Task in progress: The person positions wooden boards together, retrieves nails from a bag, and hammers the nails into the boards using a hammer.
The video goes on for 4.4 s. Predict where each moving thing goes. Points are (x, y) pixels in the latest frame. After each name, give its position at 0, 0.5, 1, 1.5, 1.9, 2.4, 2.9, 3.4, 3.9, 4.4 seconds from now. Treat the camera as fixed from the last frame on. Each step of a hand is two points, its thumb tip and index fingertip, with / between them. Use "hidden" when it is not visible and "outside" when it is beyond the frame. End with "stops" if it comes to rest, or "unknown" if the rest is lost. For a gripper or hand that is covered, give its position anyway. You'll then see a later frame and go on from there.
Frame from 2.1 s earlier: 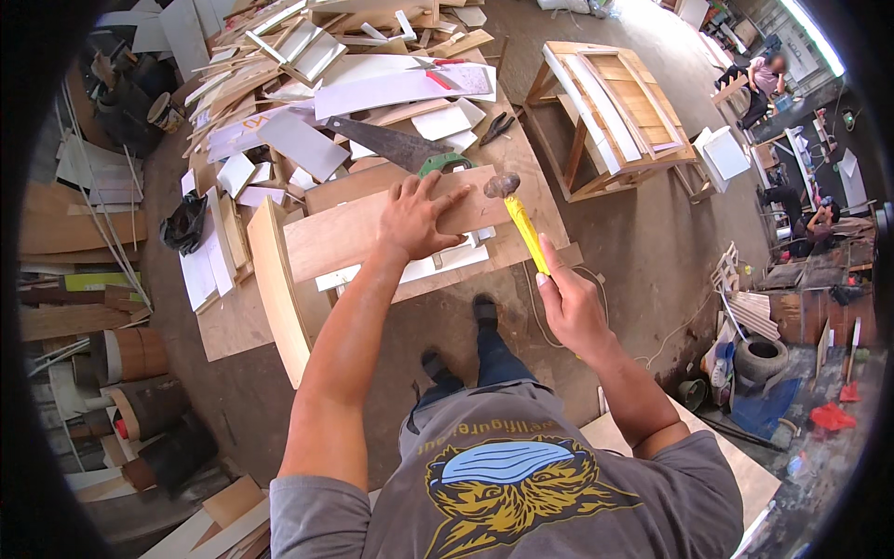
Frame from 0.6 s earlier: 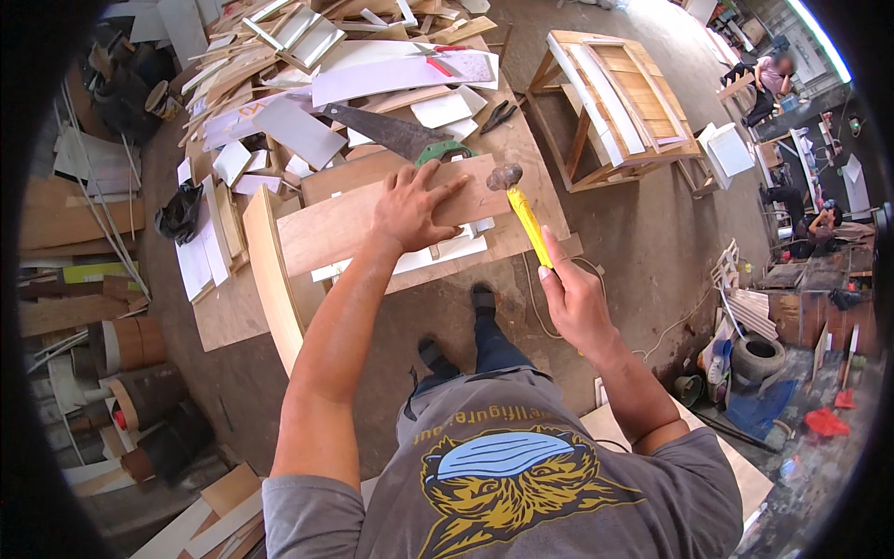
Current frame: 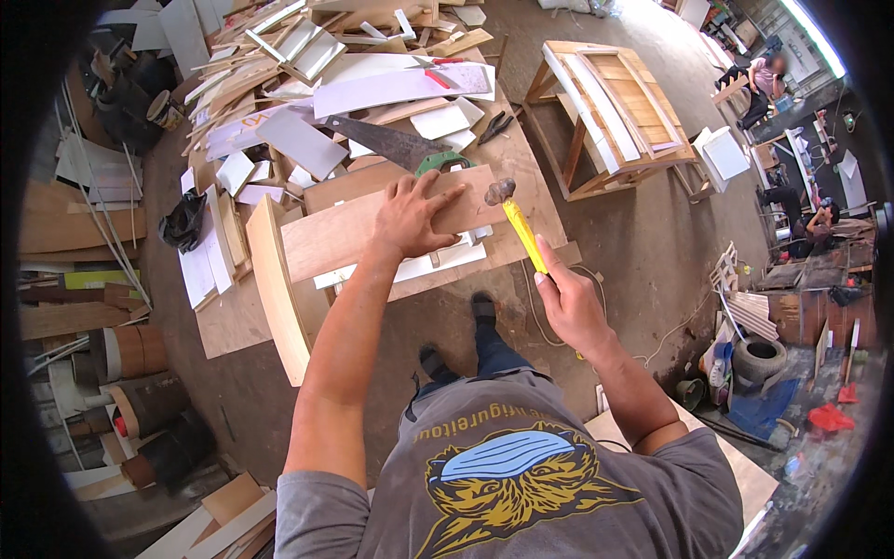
yellow-handled hammer: (521, 228) (515, 234) (513, 234) (515, 232) (513, 229) (511, 227) (509, 225) (508, 223) (502, 231) (511, 212)

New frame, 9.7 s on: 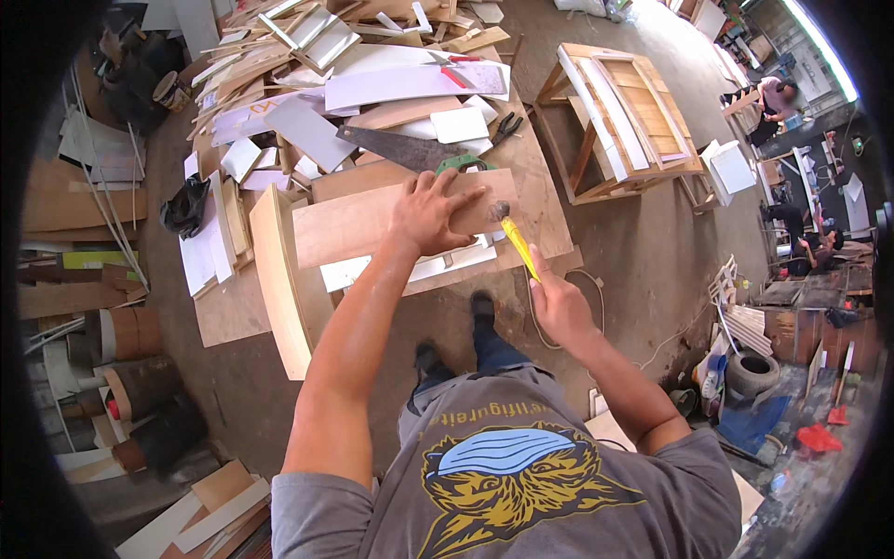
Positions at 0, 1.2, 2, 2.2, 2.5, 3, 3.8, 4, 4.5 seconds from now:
yellow-handled hammer: (517, 240) (530, 222) (528, 199) (533, 171) stops
pinkish plywood board: (402, 217) (401, 219) (398, 237) (399, 242) (407, 238) (416, 236) (414, 232) (411, 238) (407, 247)
left hand: (468, 242)/(483, 189) (473, 230)/(473, 184) (301, 236)/(304, 260) (301, 247)/(306, 261) (300, 260)/(299, 266) (315, 261)/(313, 239) (452, 222)/(430, 190) (458, 218)/(430, 190) (451, 213)/(428, 195)
right hand: (536, 285)/(540, 241) (547, 266)/(551, 229) (535, 223)/(538, 204) (517, 213)/(517, 181) (502, 239)/(482, 164) (514, 246)/(455, 177) (512, 243)/(465, 174) (502, 195)/(491, 160) (480, 192)/(476, 182)

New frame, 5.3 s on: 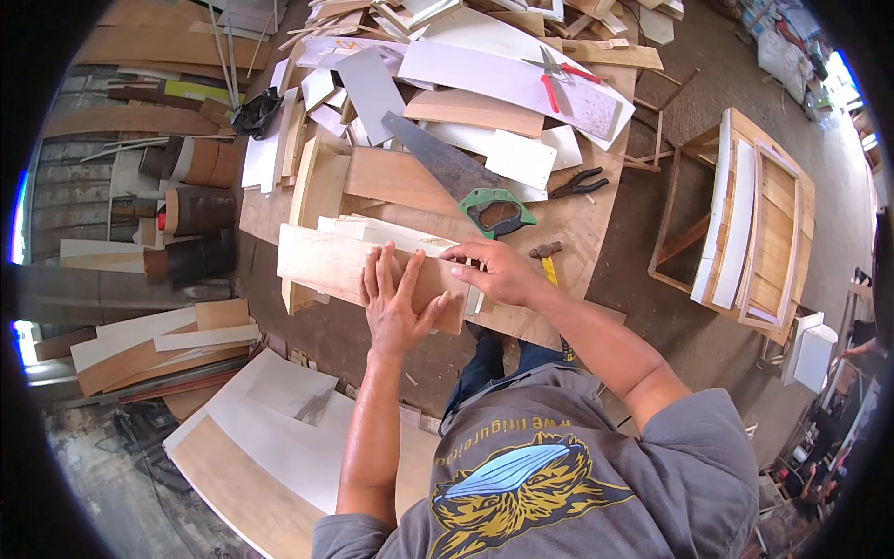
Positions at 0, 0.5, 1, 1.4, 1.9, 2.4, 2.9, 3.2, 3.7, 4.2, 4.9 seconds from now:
pinkish plywood board: (372, 277) (369, 270) (349, 269) stops
right hand: (456, 271)/(445, 257) (457, 269)/(448, 252) (413, 280)/(403, 261) (270, 295)/(261, 280) (241, 251)/(237, 232) (254, 194)/(259, 181) (257, 141)/(259, 136) (281, 121)/(285, 115) (283, 113)/(285, 112) (287, 118)/(290, 116) (275, 117)/(277, 115)

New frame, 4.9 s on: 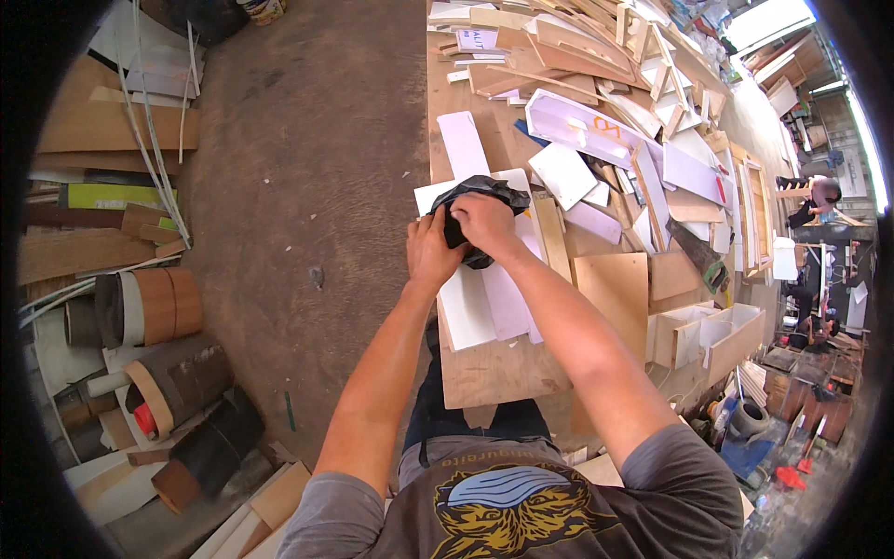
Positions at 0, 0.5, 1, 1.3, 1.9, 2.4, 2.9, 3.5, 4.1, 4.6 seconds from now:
pinkish plywood board: (738, 345) (738, 345) (738, 345) (738, 345) (738, 345) (738, 345) (738, 345) (738, 345) (723, 333) (717, 322)
small metal nail: hidden (476, 220) hidden hidden hidden (486, 243) (651, 343) (722, 408) hidden hidden
left hand: (464, 245)/(440, 207) (474, 229)/(463, 214) (470, 235)/(464, 236) (461, 253)/(454, 252) (468, 254)/(461, 254) (485, 250)/(478, 251) (652, 339)/(638, 344) (729, 404)/(719, 402) (737, 360)/(733, 356) (736, 347)/(731, 341)
right hand: (458, 215)/(457, 210) (484, 197)/(480, 202) (498, 233)/(495, 229) (501, 241)/(499, 238) (487, 234)/(487, 233) (522, 233)/(522, 230) (669, 371)/(666, 361) (734, 423)/(736, 418) (754, 350)/(754, 347) (750, 333)/(750, 332)

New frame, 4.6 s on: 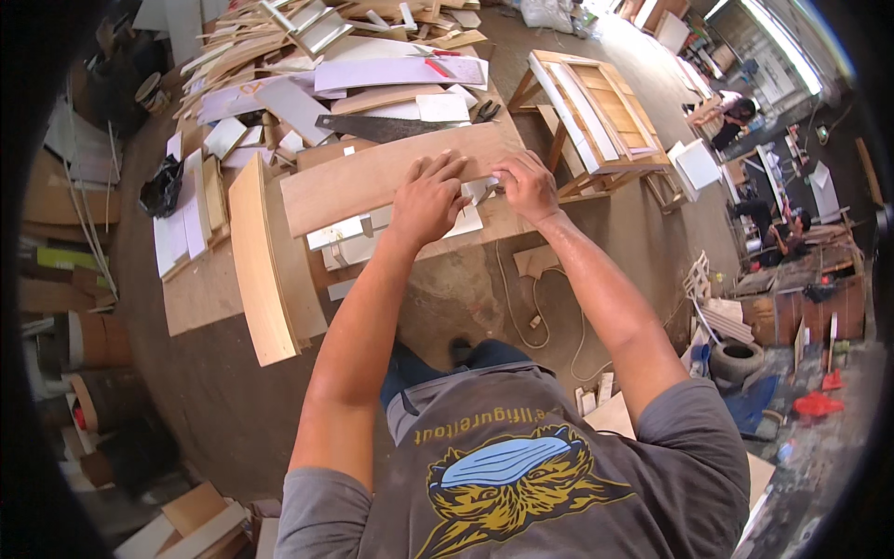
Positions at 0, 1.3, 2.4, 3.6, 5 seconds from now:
left hand: (465, 199)/(452, 194) (465, 199)/(450, 199) (442, 214)/(405, 157) (346, 252)/(336, 157) (467, 148)/(461, 141)
right hand: (499, 173)/(497, 170) (501, 175)/(508, 140) (518, 193)/(518, 189) (493, 134)/(487, 129) (477, 135)/(465, 110)

